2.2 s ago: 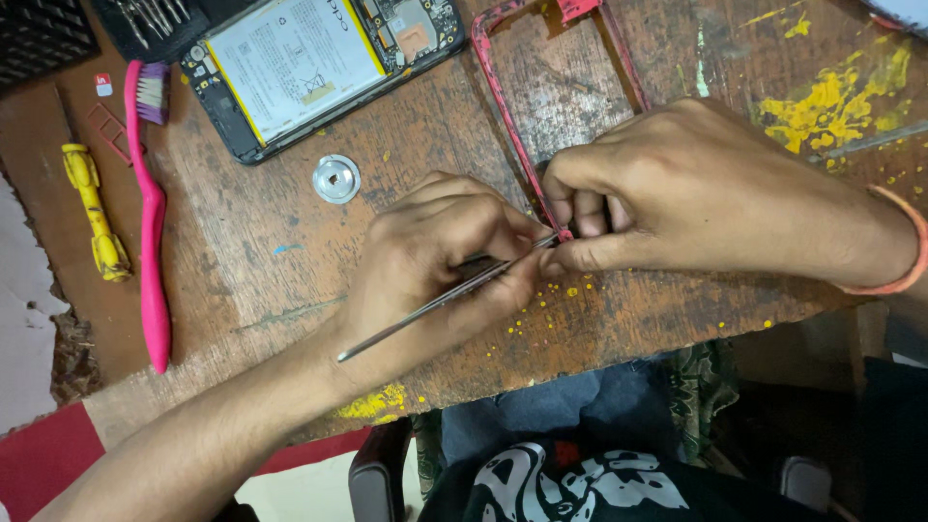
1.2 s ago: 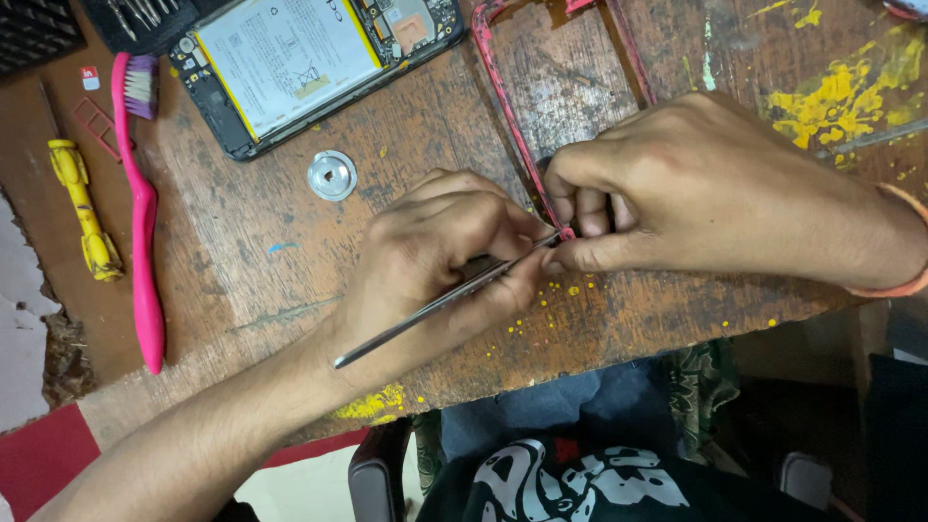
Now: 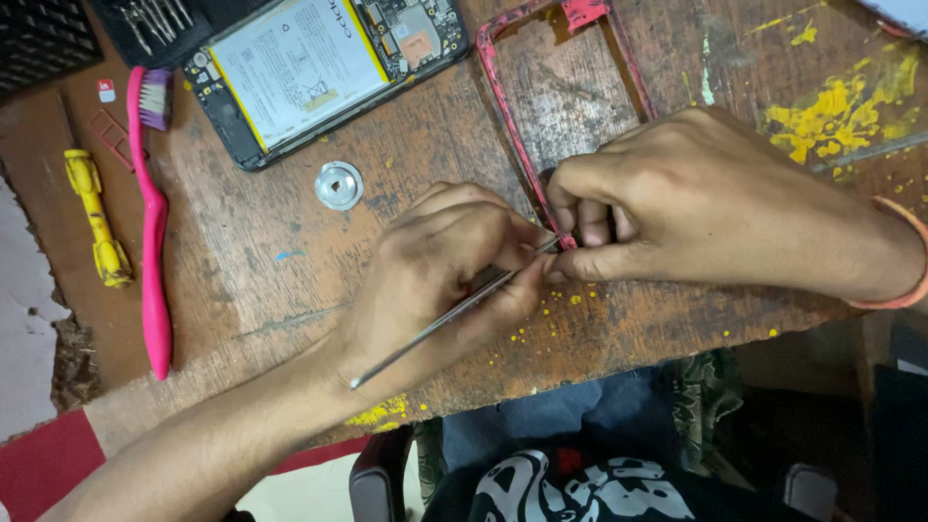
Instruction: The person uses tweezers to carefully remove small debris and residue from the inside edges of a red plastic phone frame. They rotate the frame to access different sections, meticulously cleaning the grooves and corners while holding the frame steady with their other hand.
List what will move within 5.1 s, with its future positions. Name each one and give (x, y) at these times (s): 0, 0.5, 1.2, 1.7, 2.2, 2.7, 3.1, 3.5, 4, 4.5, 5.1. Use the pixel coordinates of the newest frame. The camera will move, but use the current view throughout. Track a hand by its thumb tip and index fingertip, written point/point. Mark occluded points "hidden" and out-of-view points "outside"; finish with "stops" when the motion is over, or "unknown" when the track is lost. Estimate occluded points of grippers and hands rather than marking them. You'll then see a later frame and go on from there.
red plastic phone frame: (584, 116) (582, 116) (582, 122) (582, 121) (580, 138) stops
left hand: (537, 281)/(513, 275) (538, 270)/(514, 264) (537, 275)/(514, 270) (535, 269)/(512, 265) (528, 278)/(501, 271) (533, 260)/(501, 253) (525, 272)/(504, 262) (528, 289)/(506, 288) (527, 264)/(500, 263) (526, 269)/(503, 265) (531, 268)/(510, 269)
right hand: (576, 275)/(588, 229) (580, 277)/(592, 223) (580, 280)/(594, 224) (577, 284)/(595, 223) (598, 292)/(559, 152) (602, 304)/(520, 164) (598, 302)/(531, 162) stops

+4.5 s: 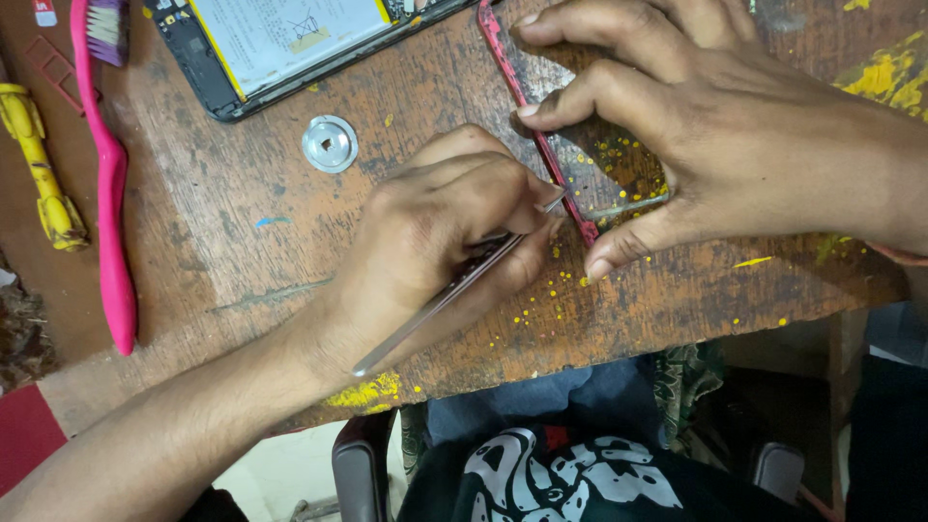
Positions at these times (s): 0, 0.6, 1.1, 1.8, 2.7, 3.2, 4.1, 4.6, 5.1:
red plastic phone frame: (596, 100) (597, 98) (597, 100) (605, 105) (574, 130) (579, 141) (572, 145) stops
metal tweezers: (461, 284) (458, 283) (453, 276) (491, 226) (525, 221) (516, 232) (506, 232) stops
left hand: (537, 244)/(513, 239) (544, 244)/(520, 243) (547, 233)/(514, 230) (504, 222)/(552, 153) (540, 238)/(561, 188) (548, 236)/(544, 204) (560, 238)/(532, 205) (559, 240)/(534, 207) (556, 245)/(531, 211)
right hand: (605, 276)/(544, 123) (607, 276)/(543, 121) (608, 279)/(545, 127) (622, 275)/(599, 138) (609, 229)/(628, 202) (599, 221)/(616, 202) (608, 219)/(626, 202) (614, 222)/(629, 205) (621, 226)/(644, 211)

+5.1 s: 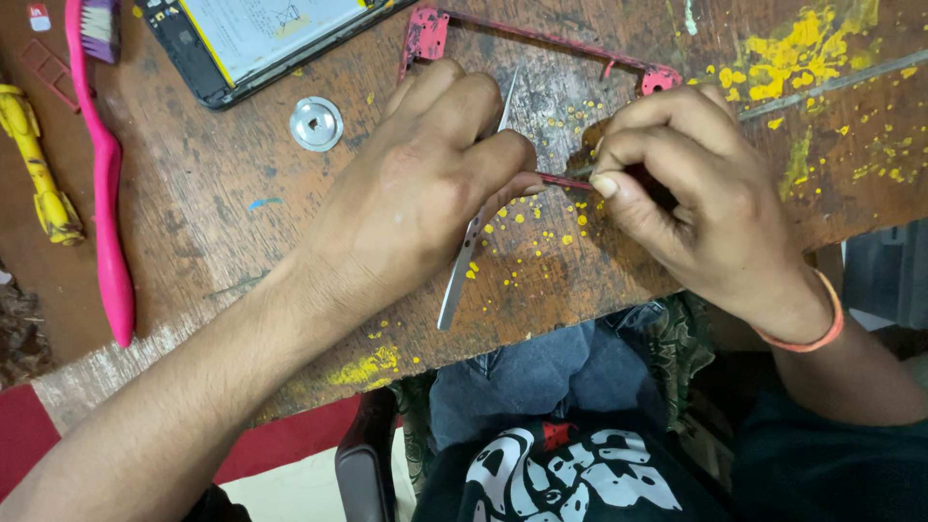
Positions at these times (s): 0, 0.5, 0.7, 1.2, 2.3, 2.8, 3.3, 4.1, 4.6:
red plastic phone frame: (532, 110) (536, 105) (535, 107) (535, 107) (541, 111) (537, 116) (535, 119) (546, 115) (550, 120)
metal tweezers: (478, 200) (480, 197) (480, 199) (478, 201) (496, 210) (491, 216) (487, 219) (489, 219) (500, 214)
left hand: (529, 202)/(503, 173) (532, 200)/(510, 168) (533, 202)/(515, 169) (529, 201)/(516, 170) (512, 226)/(541, 166) (529, 224)/(533, 184) (533, 221)/(527, 186) (529, 222)/(531, 182) (527, 240)/(556, 175)
right hand: (589, 183)/(609, 167) (613, 194)/(631, 175) (624, 196)/(642, 181) (651, 198)/(669, 186) (596, 199)/(610, 181) (598, 182)/(613, 168) (617, 187)/(632, 181) (751, 148)/(758, 123) (617, 223)/(623, 193)

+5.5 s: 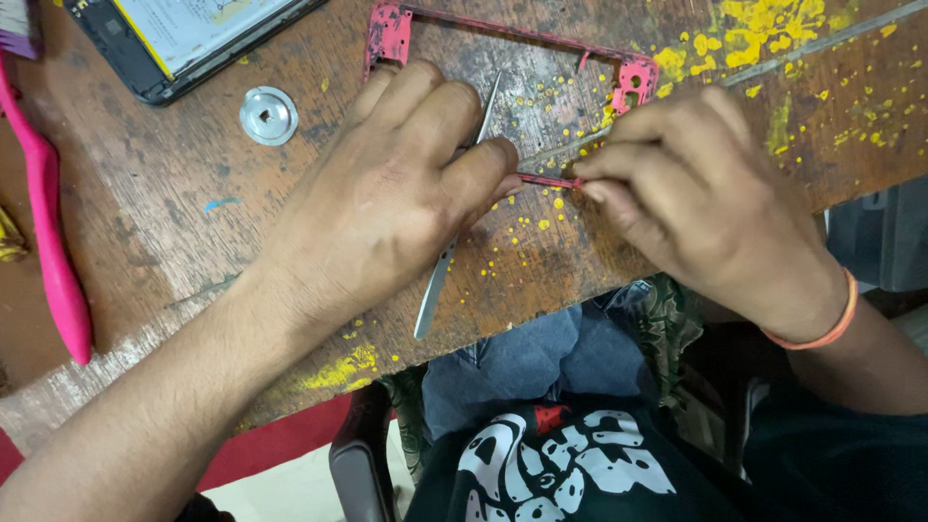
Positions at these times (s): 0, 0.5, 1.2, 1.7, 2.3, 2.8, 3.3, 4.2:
red plastic phone frame: (503, 100) (508, 108) (512, 104) (510, 105) (502, 107) (507, 107) (520, 102) (531, 101)
metal tweezers: (458, 206) (462, 207) (465, 209) (463, 208) (457, 212) (461, 211) (469, 210) (332, 156)
left hand: (494, 215)/(501, 162) (500, 211)/(504, 168) (488, 221)/(511, 167) (489, 225)/(511, 165) (486, 226)/(510, 163) (483, 224)/(510, 168) (492, 235)/(510, 178) (424, 111)/(380, 74)
right hand: (592, 200)/(598, 172) (586, 212)/(588, 183) (588, 205)/(596, 169) (586, 217)/(582, 176) (592, 200)/(583, 161) (594, 208)/(590, 167) (773, 105)/(771, 116) (641, 151)/(693, 76)

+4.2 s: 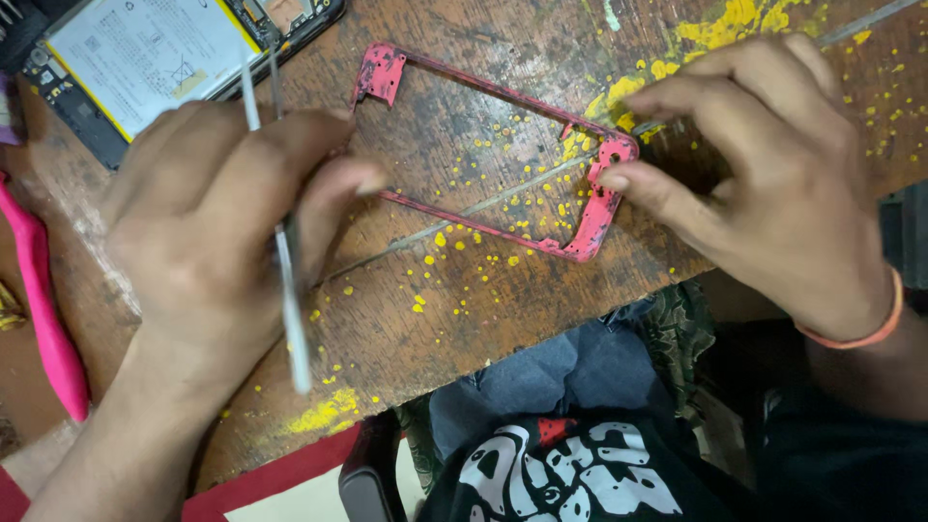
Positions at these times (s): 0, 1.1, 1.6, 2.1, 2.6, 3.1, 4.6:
red plastic phone frame: (483, 151) (532, 157) (544, 155) (544, 161) (495, 161) (510, 166) (498, 162)
metal tweezers: (281, 225) (248, 290) (246, 268) (260, 240) (243, 229) (269, 237) (247, 222)
left hand: (372, 172)/(323, 144) (374, 219)/(348, 121) (373, 199)/(354, 114) (381, 189)/(364, 117) (352, 143)/(328, 94) (361, 155)/(332, 125) (333, 143)/(312, 101)
right hand: (608, 187)/(651, 112) (711, 98)/(729, 83) (712, 93)/(724, 75) (711, 112)/(706, 58) (669, 120)/(629, 104) (671, 130)/(649, 145) (683, 130)/(626, 126)

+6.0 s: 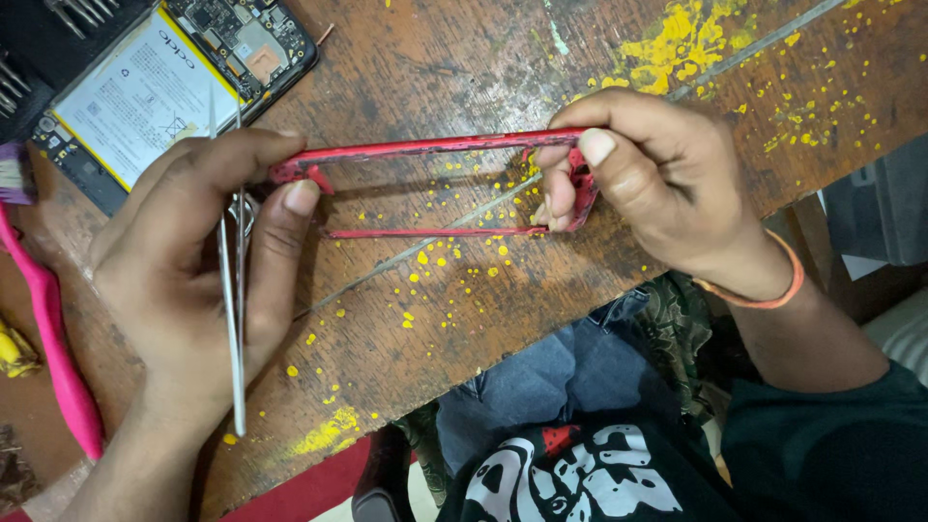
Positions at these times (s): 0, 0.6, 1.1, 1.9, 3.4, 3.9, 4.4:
red plastic phone frame: (441, 187) (437, 195) (436, 195) (449, 251) (404, 254) (436, 264) (417, 266)
metal tweezers: (232, 264) (223, 271) (221, 261) (287, 251) (328, 285) (351, 303) (343, 296)
left hand: (303, 176)/(278, 160) (298, 181)/(275, 153) (299, 178)/(275, 143) (372, 224)/(318, 158) (384, 223)/(344, 185) (413, 242)/(371, 211) (389, 230)/(363, 207)
right hand: (591, 144)/(553, 153) (575, 144)/(533, 146) (594, 160)/(531, 139) (546, 178)/(540, 153) (498, 243)/(492, 223) (503, 220)/(544, 243) (505, 234)/(488, 229)

